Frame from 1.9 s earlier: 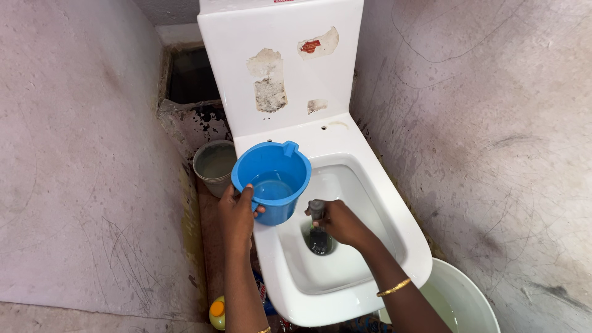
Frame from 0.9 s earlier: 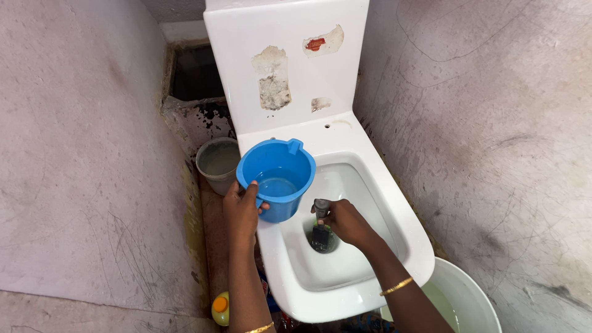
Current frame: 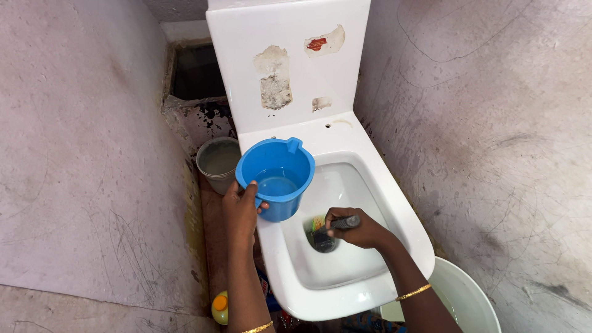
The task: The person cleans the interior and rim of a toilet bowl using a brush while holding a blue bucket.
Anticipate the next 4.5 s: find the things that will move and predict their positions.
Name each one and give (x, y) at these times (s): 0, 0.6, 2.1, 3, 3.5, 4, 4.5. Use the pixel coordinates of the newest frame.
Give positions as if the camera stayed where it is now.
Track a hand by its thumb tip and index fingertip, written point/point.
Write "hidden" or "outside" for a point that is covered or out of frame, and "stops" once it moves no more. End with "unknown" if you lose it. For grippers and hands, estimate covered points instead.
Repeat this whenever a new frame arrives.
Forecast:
black-handled toilet brush: (333, 228) (344, 214) (353, 207) (335, 216) (339, 213) (365, 191) (331, 226)
right hand: (327, 236)/(332, 231) (342, 213)/(342, 213) (362, 186)/(364, 189) (339, 220)/(339, 212) (342, 203)/(346, 199) (367, 188)/(367, 185) (332, 235)/(330, 238)

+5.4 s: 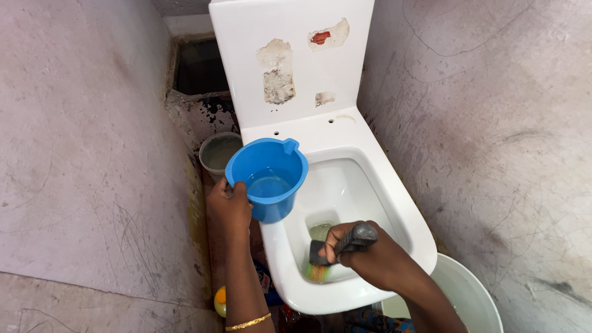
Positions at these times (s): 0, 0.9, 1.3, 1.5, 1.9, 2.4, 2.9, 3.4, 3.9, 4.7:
blue plastic mug: (267, 179) (257, 173) stops
black-handled toilet brush: (337, 248) (320, 225) (343, 193) (332, 190) (310, 207) (318, 214) (322, 204) (321, 224) (326, 198) (355, 180)
right hand: (337, 258)/(337, 263) (311, 227)/(317, 225) (347, 181)/(353, 186) (328, 188)/(340, 193) (305, 210)/(306, 200) (319, 217)/(310, 216) (329, 210)/(317, 201) (318, 235)/(316, 224) (320, 201)/(321, 202) (362, 172)/(361, 173)

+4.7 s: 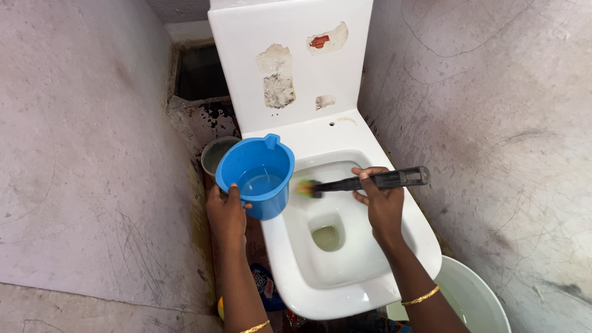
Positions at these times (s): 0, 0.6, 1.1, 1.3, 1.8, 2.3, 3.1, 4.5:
black-handled toilet brush: (354, 183) (325, 206) (333, 211) (338, 213) (370, 221) (389, 228) (369, 195) (371, 195)
right hand: (362, 175)/(360, 176) (323, 205)/(323, 208) (330, 212)/(331, 207) (342, 217)/(342, 210) (360, 191)/(369, 190) (376, 195)/(382, 189) (352, 200)/(357, 189) (355, 196)/(365, 192)

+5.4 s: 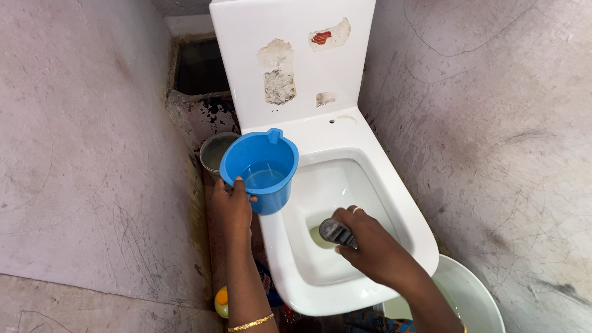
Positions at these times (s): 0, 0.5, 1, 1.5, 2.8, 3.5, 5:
blue plastic mug: (261, 171) (261, 171) (261, 171) (265, 169) (266, 169) (265, 167) (264, 135)
black-handled toilet brush: (340, 236) (317, 213) (303, 229) (308, 227) (328, 231) (334, 223) (321, 216)
left hand: (240, 180)/(238, 173) (240, 180)/(239, 172) (241, 179)/(240, 173) (249, 183)/(246, 177) (249, 181)/(248, 175) (249, 178)/(248, 172) (388, 223)/(378, 220)
right hand: (333, 249)/(332, 223) (306, 202)/(310, 208) (285, 234)/(303, 236) (291, 225)/(314, 234) (311, 221)/(316, 231) (328, 202)/(329, 214) (333, 224)/(331, 214)

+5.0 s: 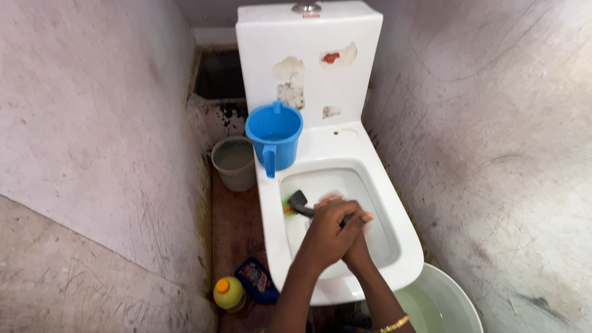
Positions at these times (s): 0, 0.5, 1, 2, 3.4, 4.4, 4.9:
black-handled toilet brush: (316, 213) (307, 218) (305, 218) (315, 218) (327, 215) (326, 217) (348, 209)
left hand: (372, 218)/(365, 217) (298, 199)/(303, 226) (299, 201)/(302, 228) (360, 216)/(351, 208) (350, 207)/(347, 212) (373, 215)/(370, 215) (374, 220)/(375, 215)
right hand: (327, 222)/(326, 213) (363, 242)/(356, 231) (374, 239)/(367, 230) (302, 229)/(309, 216) (329, 226)/(331, 228) (319, 223)/(319, 217) (341, 221)/(342, 208)

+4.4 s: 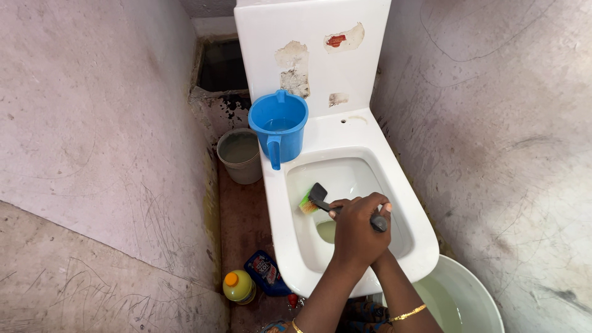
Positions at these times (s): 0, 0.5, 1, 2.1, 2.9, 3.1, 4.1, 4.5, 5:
black-handled toilet brush: (337, 210) (360, 202) (338, 204) (338, 197) (340, 198) (339, 187) (294, 186) (329, 182) (340, 190)
left hand: (388, 208)/(385, 208) (389, 214)/(391, 208) (388, 216)/(390, 207) (408, 232)/(413, 212) (367, 219)/(389, 202) (339, 195)/(346, 176) (281, 193)/(274, 175) (352, 205)/(366, 193) (411, 241)/(418, 236)
right hand: (329, 216)/(329, 210) (352, 214)/(353, 200) (329, 214)/(331, 204) (346, 201)/(342, 192) (331, 202)/(338, 191) (327, 190)/(324, 188) (280, 205)/(280, 183) (336, 188)/(334, 178) (340, 197)/(347, 202)

